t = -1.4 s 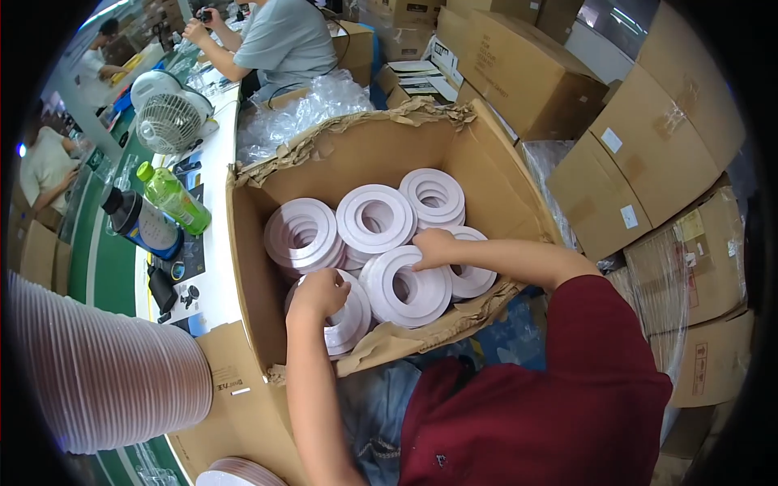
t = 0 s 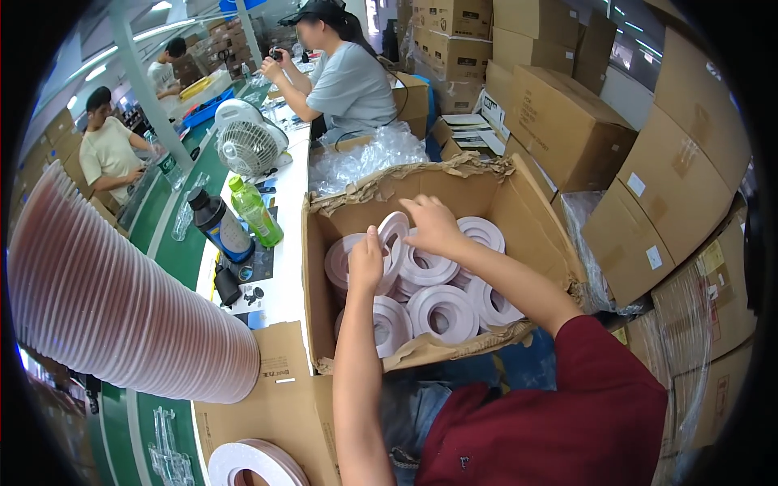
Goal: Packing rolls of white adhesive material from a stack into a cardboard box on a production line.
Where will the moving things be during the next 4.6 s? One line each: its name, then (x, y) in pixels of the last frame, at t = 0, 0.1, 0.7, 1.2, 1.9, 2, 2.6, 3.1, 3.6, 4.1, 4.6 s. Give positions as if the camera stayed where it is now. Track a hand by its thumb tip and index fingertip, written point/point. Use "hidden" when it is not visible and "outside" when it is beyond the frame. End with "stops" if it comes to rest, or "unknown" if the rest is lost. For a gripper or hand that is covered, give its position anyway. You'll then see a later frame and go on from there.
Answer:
white flat ring: (388, 252) (387, 247) (400, 236) (372, 236) (361, 247) (361, 239) (357, 255) (369, 259) (375, 268) (370, 264) (339, 208)
white flat ring: (391, 253) (391, 248) (408, 235) (426, 221) (432, 192) (442, 178) (432, 208) (443, 172) (399, 237) (400, 230) (425, 260)
left hand: (372, 226)/(384, 249) (376, 228)/(382, 244) (393, 243)/(395, 239) (339, 236)/(354, 231) (355, 234)/(358, 239) (352, 234)/(358, 239) (360, 251)/(360, 254) (373, 256)/(367, 262) (380, 259)/(369, 263) (373, 251)/(366, 257) (367, 234)/(358, 235)
right hand: (399, 234)/(401, 208) (401, 237)/(412, 209) (409, 213)/(402, 234) (434, 196)/(420, 215) (431, 203)/(425, 202) (449, 197)/(440, 188) (434, 206)/(429, 199) (446, 192)/(446, 189) (426, 238)/(424, 233) (426, 245)/(424, 239) (426, 255)/(424, 252)

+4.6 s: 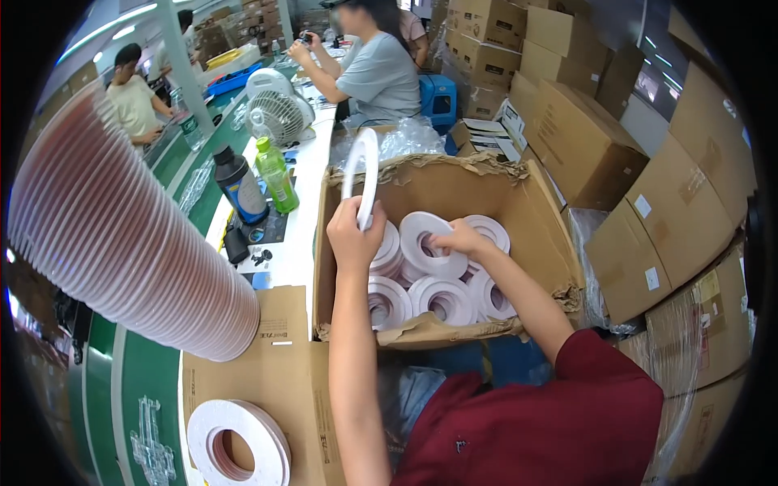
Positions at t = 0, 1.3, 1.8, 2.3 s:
white flat ring: (360, 180) (358, 193) (406, 223) (260, 287)
white flat ring: (433, 245) (432, 226) (410, 221) (259, 283)
left hand: (383, 208)/(374, 208) (374, 211)/(361, 218) (381, 208)/(396, 218) (338, 204)/(362, 188)
right hand: (434, 241)/(433, 238) (439, 223)/(438, 224) (418, 213)/(434, 187) (276, 247)/(246, 201)

